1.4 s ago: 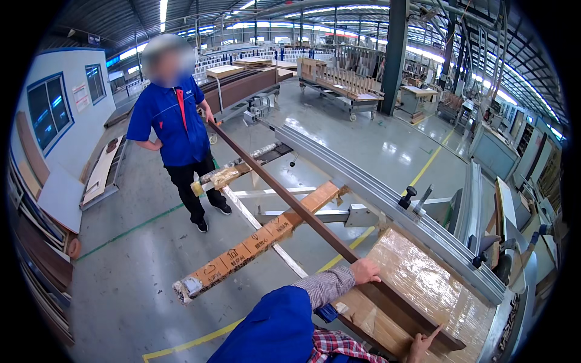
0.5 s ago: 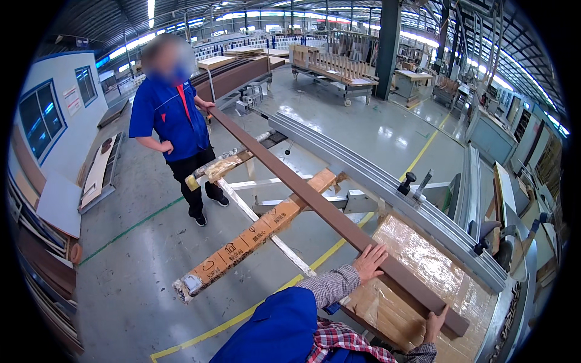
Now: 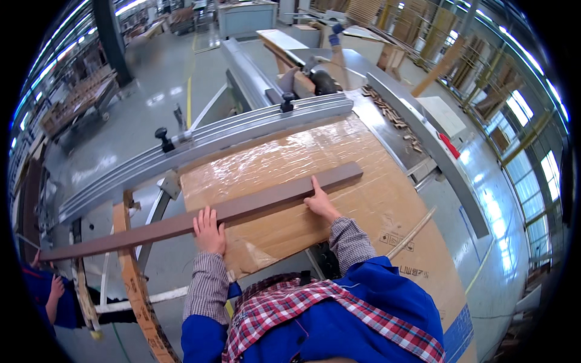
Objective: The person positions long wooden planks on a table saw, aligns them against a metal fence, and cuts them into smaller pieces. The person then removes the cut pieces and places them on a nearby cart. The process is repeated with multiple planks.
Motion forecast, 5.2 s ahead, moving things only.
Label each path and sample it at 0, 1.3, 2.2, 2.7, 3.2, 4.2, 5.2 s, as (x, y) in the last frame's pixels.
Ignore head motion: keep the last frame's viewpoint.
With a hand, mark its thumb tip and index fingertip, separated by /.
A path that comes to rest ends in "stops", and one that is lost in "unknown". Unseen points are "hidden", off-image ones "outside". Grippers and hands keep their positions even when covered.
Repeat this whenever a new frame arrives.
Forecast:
long brown wooden plank: (218, 213) (177, 179) (177, 179) (177, 179) (177, 179) (180, 170) (165, 181)
left hand: (224, 225)/(214, 210) (225, 222)/(215, 214) (240, 223)/(228, 213) (241, 220)/(228, 209) (242, 225)/(229, 214) stops
right hand: (308, 200)/(316, 176) (314, 199)/(326, 180) (326, 201)/(326, 193) (325, 194)/(326, 191) (325, 199)/(327, 197) (272, 165)/(283, 152) (267, 167)/(267, 165)

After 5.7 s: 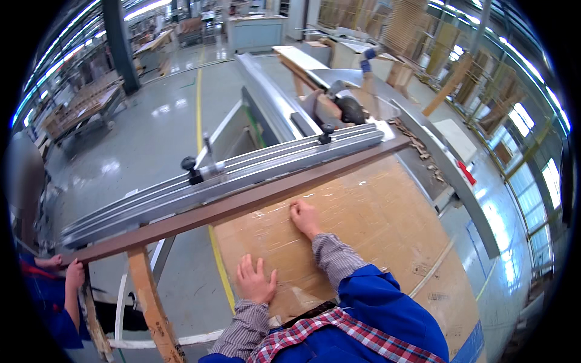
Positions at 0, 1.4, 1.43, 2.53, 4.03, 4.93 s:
long brown wooden plank: (241, 201) (241, 201) (241, 201) (241, 201) (275, 195) (271, 196)
left hand: (275, 273)/(260, 261) (280, 268)/(264, 256) (280, 268)/(264, 256) (280, 269)/(264, 257) (230, 244)/(215, 225) (208, 218)/(189, 195)
right hand: (295, 206)/(295, 204) (300, 204)/(298, 203) (300, 204)/(298, 203) (298, 204)/(297, 203) (281, 202)/(280, 182) (273, 200)/(273, 182)

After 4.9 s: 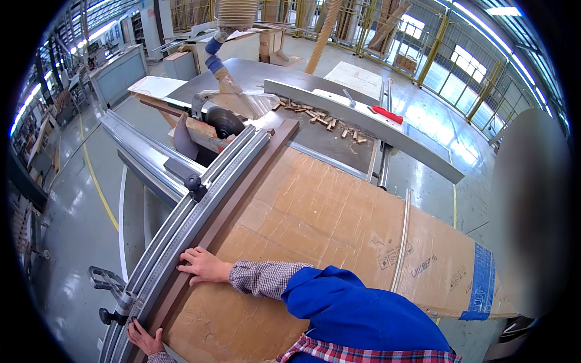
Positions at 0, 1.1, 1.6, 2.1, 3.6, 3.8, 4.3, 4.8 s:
long brown wooden plank: (195, 263) (185, 302) (197, 289) (191, 278) (167, 270) (165, 268) (159, 288) (150, 323)
cardboard-covered sliding saw table with metal fence: (268, 234) (250, 287) (276, 241) (268, 235) (237, 235) (237, 231) (222, 279) (220, 302)
left hand: (160, 327)/(130, 317) (176, 338)/(131, 327) (175, 336)/(132, 328) (166, 329)/(126, 323) (147, 317)/(110, 308) (148, 316)/(111, 307) (149, 316)/(114, 306) (155, 320)/(116, 310)
right hand: (195, 283)/(181, 267) (204, 288)/(174, 255) (209, 289)/(177, 255) unknown

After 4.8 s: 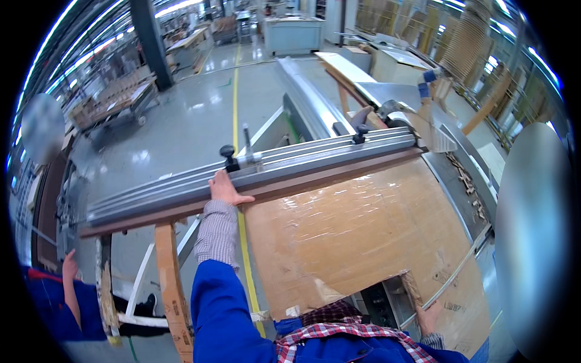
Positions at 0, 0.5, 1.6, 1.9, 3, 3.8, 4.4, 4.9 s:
long brown wooden plank: (254, 195) (215, 206) (254, 208) (254, 207) (250, 209) (242, 218) (239, 236) (237, 237)
cardboard-covered sliding saw table with metal fence: (331, 218) (335, 220) (300, 251) stops
metal flip stop with black knob: (244, 159) (244, 159) (257, 165) (257, 163) (262, 176) (260, 179) (264, 197) (262, 199)
left hand: (252, 200)/(224, 170) (263, 203)/(233, 172) (260, 218)/(230, 184) (259, 218)/(228, 182) (261, 213)/(228, 188) (227, 217)/(226, 220) (229, 236)/(226, 237) (231, 238)/(227, 237)
right hand: (417, 305)/(435, 297) (422, 277)/(439, 264) (250, 138)/(258, 133) (258, 179)/(266, 154) (263, 200)/(269, 173) (262, 207)/(268, 180) (226, 174)/(238, 165) (230, 169)/(238, 165)

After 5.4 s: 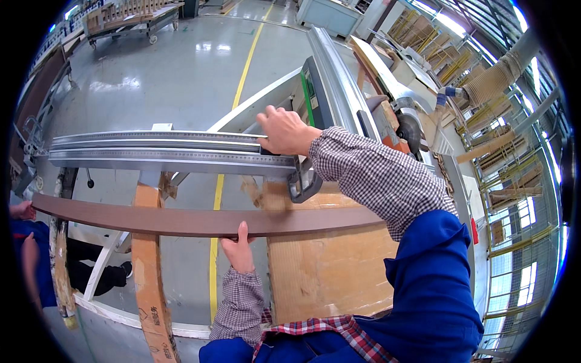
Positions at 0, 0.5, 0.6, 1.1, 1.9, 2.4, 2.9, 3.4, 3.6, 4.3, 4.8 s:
long brown wooden plank: (236, 223) (272, 224) stops
metal flip stop with black knob: (300, 175) (263, 150) (271, 152) (295, 169) (324, 152) (328, 148) (312, 153) (316, 168) (315, 166) (309, 163) (310, 143)
left hand: (242, 225)/(238, 224) (239, 133)/(224, 132) (246, 133)/(232, 132) (245, 136)/(233, 137) (286, 120)/(280, 135) (285, 141)/(278, 139) (287, 134)/(275, 136) (300, 115)/(281, 117) (289, 110)/(277, 117) (282, 122)/(276, 125) (253, 125)/(256, 121)
right hand: (259, 135)/(269, 124) (261, 121)/(273, 128) (266, 123)/(277, 129) (268, 131)/(280, 130) (308, 155)/(319, 146) (309, 155)/(321, 149) (306, 153)/(317, 147) (319, 154)/(327, 150) (319, 153)/(327, 148) (314, 175)/(325, 157) (299, 121)/(303, 133)

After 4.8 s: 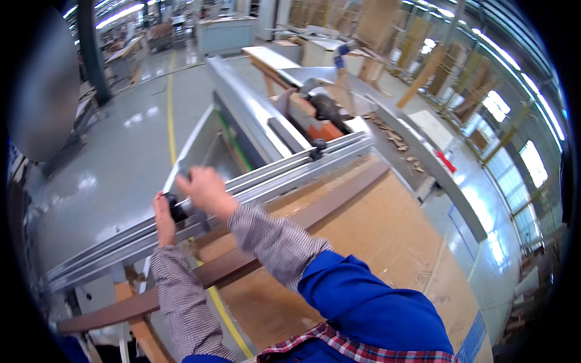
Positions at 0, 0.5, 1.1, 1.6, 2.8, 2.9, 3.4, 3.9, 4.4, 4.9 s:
long brown wooden plank: (231, 263) (231, 263) (231, 263) (217, 269) (257, 229) (258, 227) (261, 227) (246, 232) (188, 248) (188, 247)
metal flip stop with black knob: (183, 201) (185, 205) (197, 209) stops
left hand: (160, 197)/(164, 191) (162, 206)/(161, 200) (240, 291)/(225, 285) (255, 284)/(242, 282) (208, 279)/(198, 276) (207, 279)/(197, 277) (212, 274)/(196, 269) (228, 275)/(208, 269) (244, 262)/(218, 258) (243, 261)/(217, 257)
right hand: (179, 181)/(194, 185) (186, 167)/(190, 175) (250, 211)/(249, 200) (277, 258)/(270, 234) (240, 258)/(234, 232) (242, 257)/(236, 231) (269, 238)/(265, 215) (269, 236)/(265, 217) (279, 222)/(278, 205) (277, 219)/(277, 201)

